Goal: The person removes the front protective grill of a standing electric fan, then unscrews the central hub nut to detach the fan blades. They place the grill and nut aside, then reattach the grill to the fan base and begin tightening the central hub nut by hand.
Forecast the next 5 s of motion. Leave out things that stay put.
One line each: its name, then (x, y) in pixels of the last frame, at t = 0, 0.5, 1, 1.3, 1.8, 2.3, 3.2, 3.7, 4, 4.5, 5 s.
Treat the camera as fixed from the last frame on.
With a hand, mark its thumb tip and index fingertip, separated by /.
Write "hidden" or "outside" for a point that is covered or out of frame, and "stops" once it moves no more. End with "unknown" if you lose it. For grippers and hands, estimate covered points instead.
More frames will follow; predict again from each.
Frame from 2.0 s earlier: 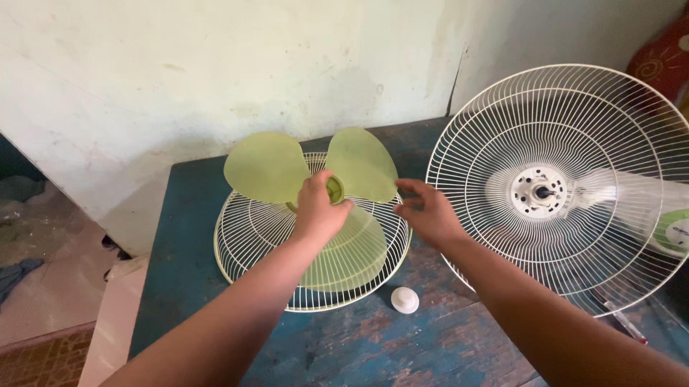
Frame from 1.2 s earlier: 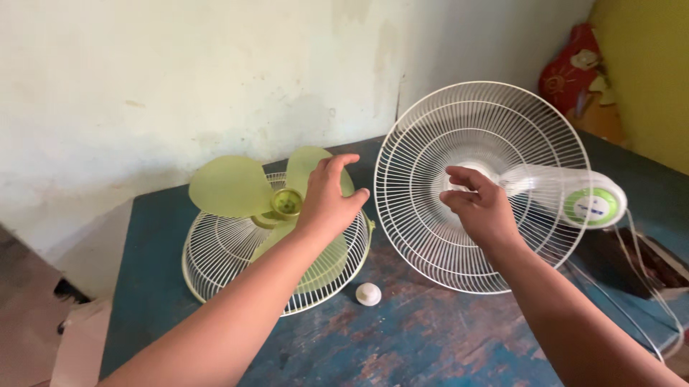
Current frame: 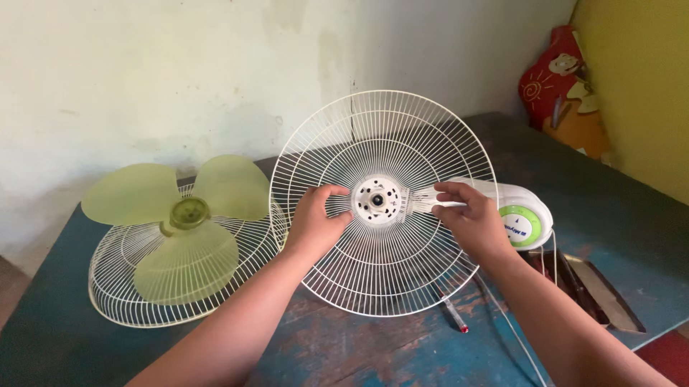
white electric fan with rear wire grill: (379, 201) (380, 206) (372, 206) (374, 209) (373, 214) (375, 218) stops
left hand: (349, 217)/(343, 196) (348, 218)/(343, 198) (323, 235)/(320, 218) (316, 234)/(312, 218) (345, 210)/(343, 203) (375, 214)/(354, 206) (375, 214)/(360, 209) (375, 215)/(364, 214) stops
right hand: (435, 211)/(437, 188) (439, 213)/(441, 190) (436, 204)/(437, 184) (426, 202)/(426, 185) (394, 218)/(395, 201) (382, 221)/(375, 198) (370, 229)/(379, 200) (372, 225)/(378, 202) (377, 223)/(371, 197) (377, 224)/(376, 200) (375, 228)/(379, 204)

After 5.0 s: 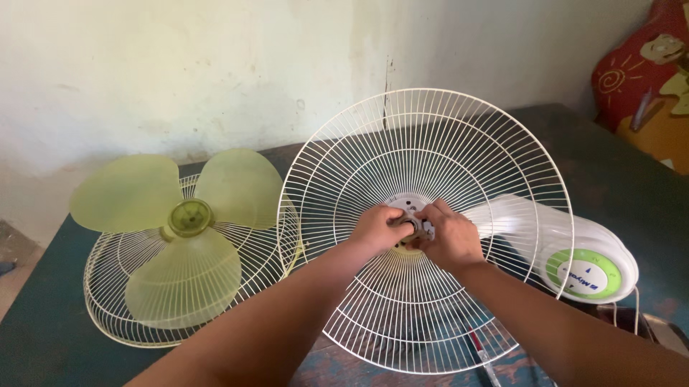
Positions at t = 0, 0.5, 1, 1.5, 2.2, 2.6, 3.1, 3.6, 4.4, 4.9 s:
left hand: (411, 230)/(403, 223) (410, 229)/(394, 216) (414, 232)/(395, 218) (411, 231)/(393, 219) (412, 228)/(393, 222) (413, 230)/(393, 220) (411, 224)/(393, 219) (410, 227)/(399, 223) (418, 230)/(410, 204) (416, 234)/(408, 210)

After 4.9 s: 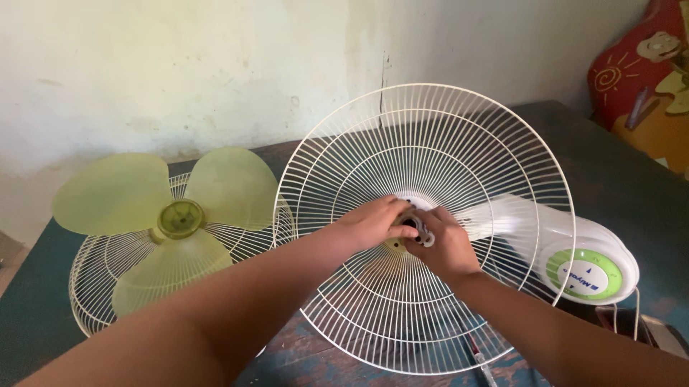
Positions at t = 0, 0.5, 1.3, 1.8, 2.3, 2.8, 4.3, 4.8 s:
white electric fan with rear wire grill: (415, 224) (415, 224) (418, 223) (420, 208) (423, 190) (427, 189) (420, 220) (417, 220)
white plastic grill lock nut: (412, 226) (413, 226) (417, 222) (422, 205) (423, 179) (425, 179) (418, 208) (415, 209)
left hand: (415, 237)/(407, 212) (416, 235)/(375, 178) (421, 230)/(381, 172) (425, 201)/(391, 165) (429, 278)/(406, 268) (436, 311)/(434, 296) (419, 246)/(414, 212) (416, 234)/(400, 201)
right hand: (407, 243)/(414, 209) (411, 247)/(416, 208) (418, 243)/(416, 206) (414, 223)/(419, 189) (419, 196)/(426, 173) (424, 196)/(428, 173) (411, 226)/(429, 199) (417, 226)/(424, 202)

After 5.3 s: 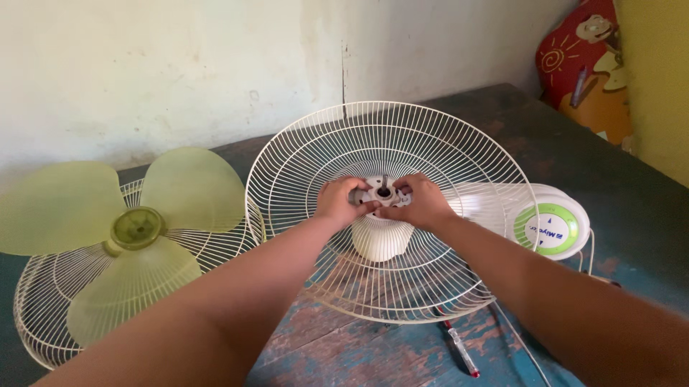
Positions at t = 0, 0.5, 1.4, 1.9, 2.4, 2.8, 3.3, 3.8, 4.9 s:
left hand: (378, 209)/(365, 193) (384, 227)/(368, 195) (377, 207)/(369, 190) (377, 207)/(368, 190) (387, 232)/(366, 194) (387, 224)/(366, 195) (386, 228)/(366, 178) (385, 236)/(372, 186) (383, 236)/(369, 188)

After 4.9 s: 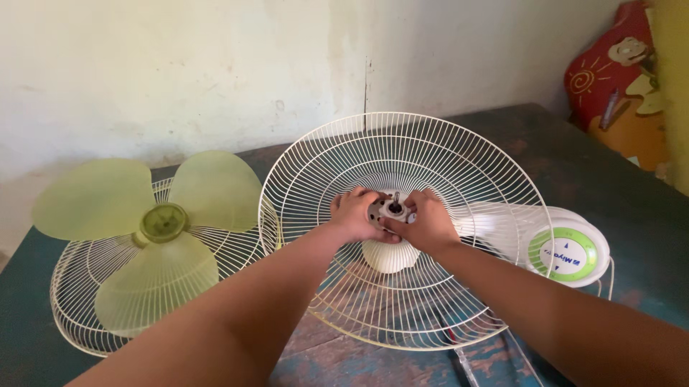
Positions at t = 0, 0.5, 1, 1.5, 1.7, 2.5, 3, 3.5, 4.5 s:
right hand: (386, 225)/(408, 210) (390, 225)/(404, 208) (392, 220)/(417, 202) (380, 216)/(419, 201) (378, 214)/(417, 199) (395, 225)/(409, 199) (401, 219)/(402, 193) (390, 223)/(412, 199) (395, 222)/(401, 195)

